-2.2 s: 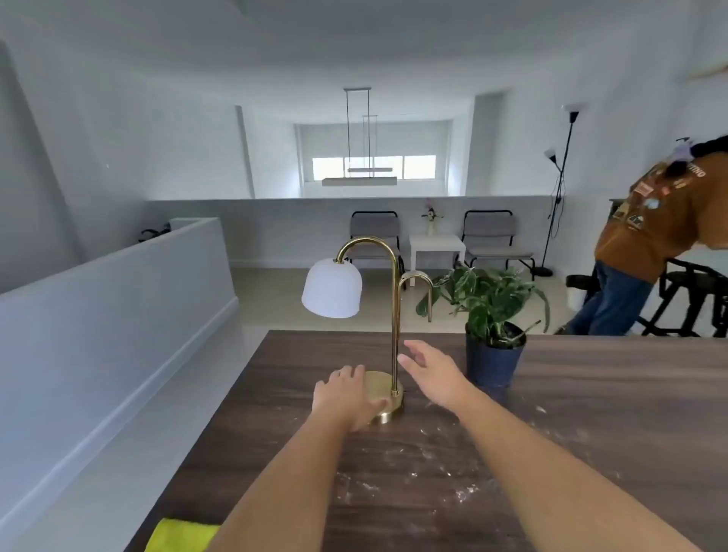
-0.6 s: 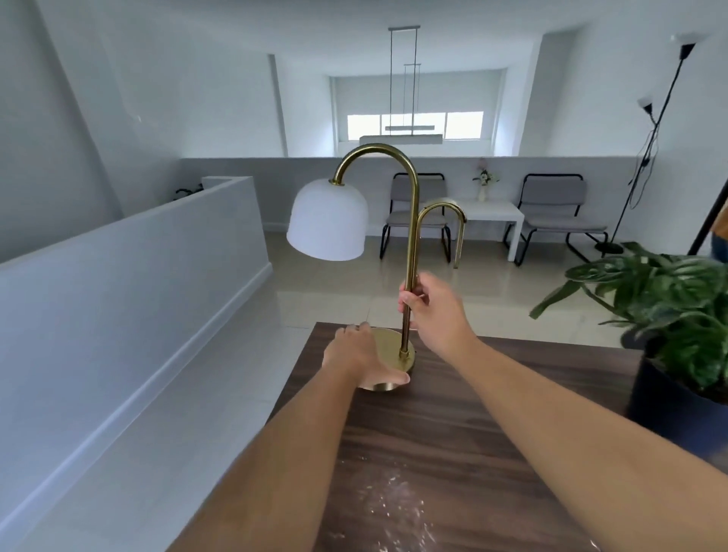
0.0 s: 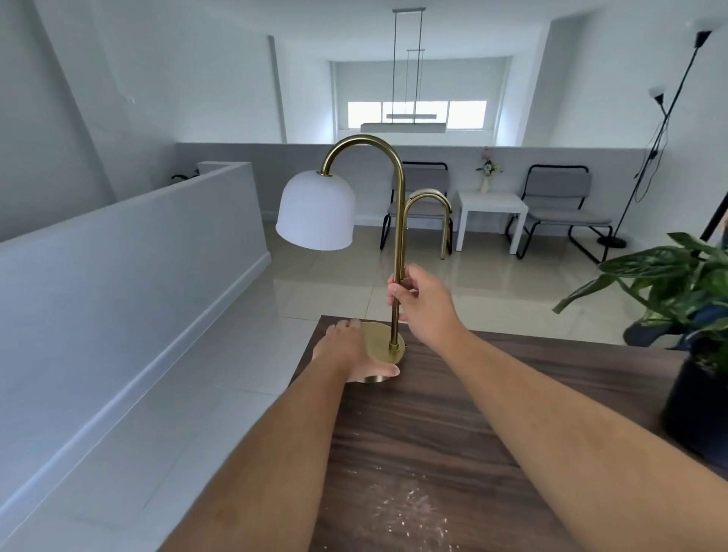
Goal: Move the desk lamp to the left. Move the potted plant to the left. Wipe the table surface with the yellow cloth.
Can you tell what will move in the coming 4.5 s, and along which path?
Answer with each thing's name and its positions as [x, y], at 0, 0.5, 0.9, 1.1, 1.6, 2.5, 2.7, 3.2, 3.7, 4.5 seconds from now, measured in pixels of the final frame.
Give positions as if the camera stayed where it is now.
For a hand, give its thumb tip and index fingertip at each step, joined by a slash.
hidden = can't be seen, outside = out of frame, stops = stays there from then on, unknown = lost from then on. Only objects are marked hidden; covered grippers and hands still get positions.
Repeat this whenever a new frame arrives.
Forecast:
leafy plant in dark blue pot: [700, 355] [700, 355] [700, 355] [700, 355] [720, 357] [477, 302] stops
yellow cloth: outside outside outside outside outside outside outside outside outside [405, 507]
left hand: [399, 370]/[356, 321] [481, 411]/[426, 328] outside/[637, 395] outside/[665, 379] outside/[688, 362] [479, 364]/[447, 310] [470, 368]/[443, 316] [461, 404]/[424, 342] outside [413, 540]/[367, 521]
right hand: [393, 285]/[387, 286] [516, 304]/[510, 280] outside outside outside [498, 370]/[507, 319] [493, 373]/[502, 320] [490, 417]/[508, 382] outside outside/[516, 540]

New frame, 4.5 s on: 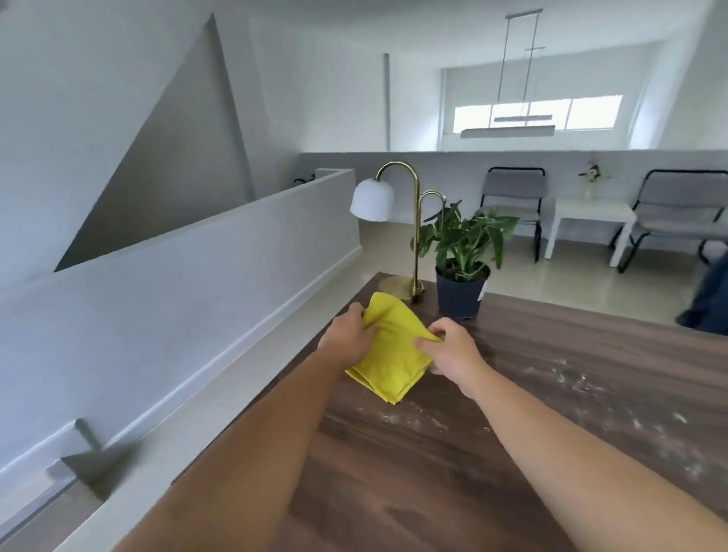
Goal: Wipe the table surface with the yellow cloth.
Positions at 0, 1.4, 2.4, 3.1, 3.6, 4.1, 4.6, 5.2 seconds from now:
yellow cloth: [392, 347] [599, 370] [559, 365] [556, 408] [628, 448] outside outside [562, 502]
left hand: [378, 322]/[364, 321] [487, 357]/[474, 329] [470, 344]/[466, 332] [490, 330]/[476, 333] [544, 379]/[541, 365] [552, 379]/[542, 366] [554, 377]/[545, 368] [540, 387]/[532, 369]
right hand: [413, 339]/[422, 335] [543, 347]/[579, 338] [528, 358]/[530, 336] [526, 407]/[520, 377] [573, 427]/[594, 399] outside [695, 497]/[713, 469] [531, 513]/[525, 458]

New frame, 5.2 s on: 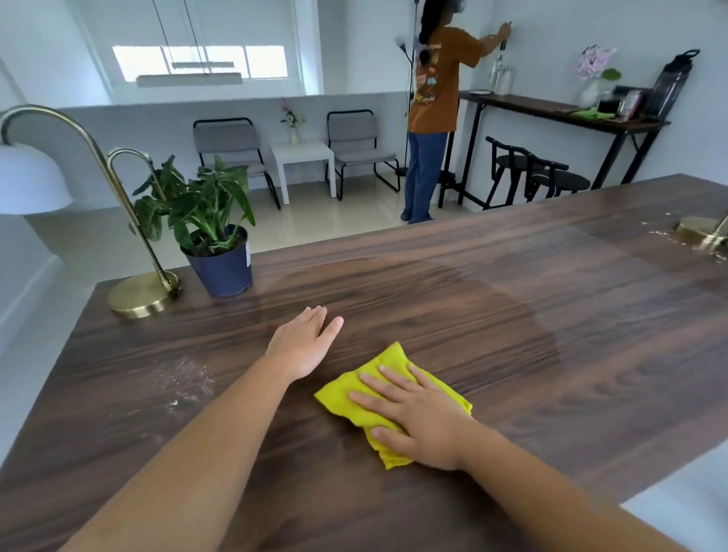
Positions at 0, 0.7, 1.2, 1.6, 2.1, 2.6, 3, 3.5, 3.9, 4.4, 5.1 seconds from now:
yellow cloth: [390, 403] [385, 506] [369, 406] [381, 408] [262, 502] [417, 396] [492, 467] [472, 507] [490, 370] [392, 446] [219, 477]
left hand: [336, 320]/[323, 307] [220, 430]/[172, 412] outside outside outside/[43, 546] outside [319, 441]/[279, 410] [320, 447]/[280, 419] [317, 447]/[279, 412] [96, 515]/[41, 496] [63, 432]/[46, 414]
right hand: [377, 430]/[352, 388] outside/[321, 500] [319, 429]/[312, 389] [342, 435]/[323, 396] outside/[178, 516] [372, 418]/[368, 372] [463, 495]/[420, 435] outside/[394, 497] [451, 375]/[443, 343] [371, 488]/[332, 443] [192, 519]/[154, 485]

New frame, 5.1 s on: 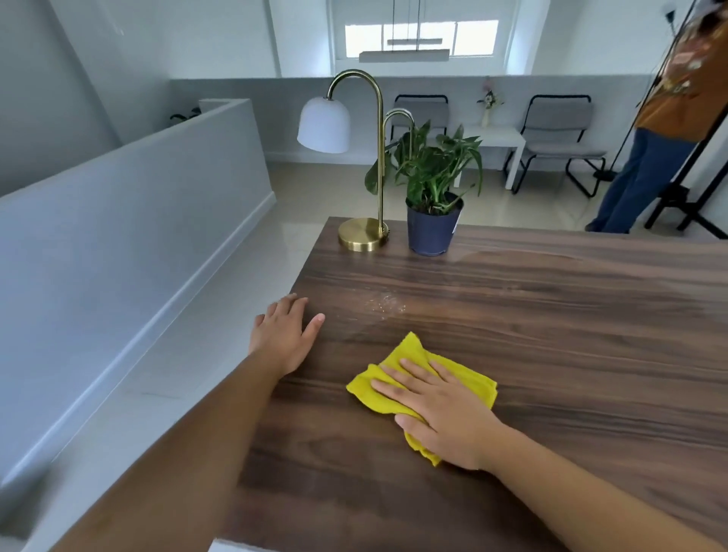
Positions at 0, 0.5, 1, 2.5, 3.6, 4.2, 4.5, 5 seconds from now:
yellow cloth: [422, 394] [469, 299] [521, 300] [371, 304] [425, 282] [317, 338] [337, 427] [453, 367]
left hand: [319, 313]/[305, 297] [318, 310]/[305, 291] [319, 309]/[306, 291] [288, 339]/[273, 316] [290, 337]/[273, 313] [256, 377]/[234, 349] [258, 415]/[235, 386] [281, 429]/[261, 396]
right hand: [400, 413]/[373, 376] [428, 293]/[439, 272] [483, 296]/[487, 276] [344, 312]/[334, 286] [396, 284]/[397, 263] [285, 352]/[275, 322] [301, 457]/[277, 413] [413, 378]/[403, 341]

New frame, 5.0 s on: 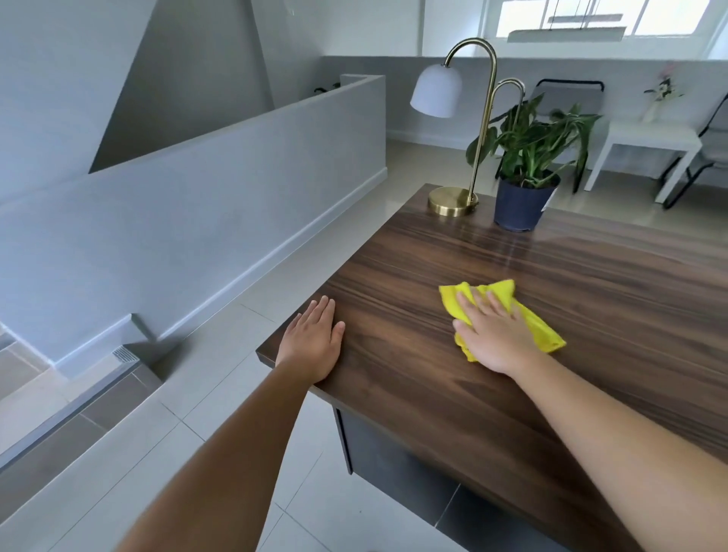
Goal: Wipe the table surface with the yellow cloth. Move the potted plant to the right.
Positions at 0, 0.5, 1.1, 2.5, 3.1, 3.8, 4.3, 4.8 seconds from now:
yellow cloth: [496, 320] [558, 394] [508, 421] [525, 353] [626, 425] [598, 410] stops
left hand: [339, 319]/[331, 296] [362, 309]/[345, 296] [458, 329]/[445, 301] [366, 322]/[357, 295] [374, 319]/[361, 292] [523, 283]/[496, 249] [518, 210]/[495, 182] [518, 211]/[511, 178]
right hand: [455, 318]/[457, 289] [535, 407]/[514, 354] [480, 436]/[476, 382] [474, 342]/[482, 310] [552, 381]/[590, 359] [649, 307]/[667, 282] [572, 199]/[585, 184] [531, 206]/[549, 176]

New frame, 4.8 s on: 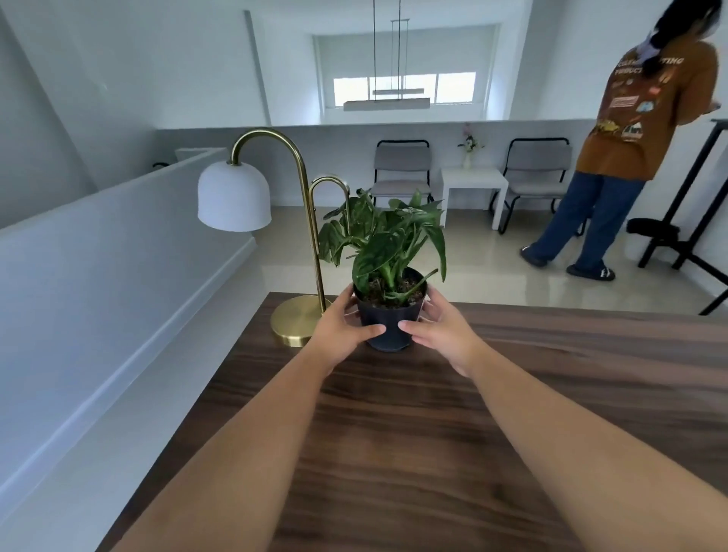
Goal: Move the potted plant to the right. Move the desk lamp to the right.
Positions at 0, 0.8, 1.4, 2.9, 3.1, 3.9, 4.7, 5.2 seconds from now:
brass desk lamp with white shade: [314, 237] [314, 237] [314, 237] [314, 233] [330, 228] [540, 302] [549, 300] [569, 320]
leafy plant in dark blue pot: [388, 275] [590, 326] [580, 298] stops
left hand: [384, 332]/[365, 285] [608, 416]/[582, 337] [623, 446]/[574, 357] [327, 337]/[292, 295] [338, 338]/[297, 293] [520, 434]/[439, 360] [528, 431]/[447, 356] outside/[495, 485]
right hand: [398, 325]/[408, 280] [659, 419]/[656, 343] [702, 460]/[701, 409] [315, 261]/[309, 253] [331, 258]/[323, 250] [526, 337]/[515, 321] [537, 336]/[523, 322] [609, 498]/[579, 464]

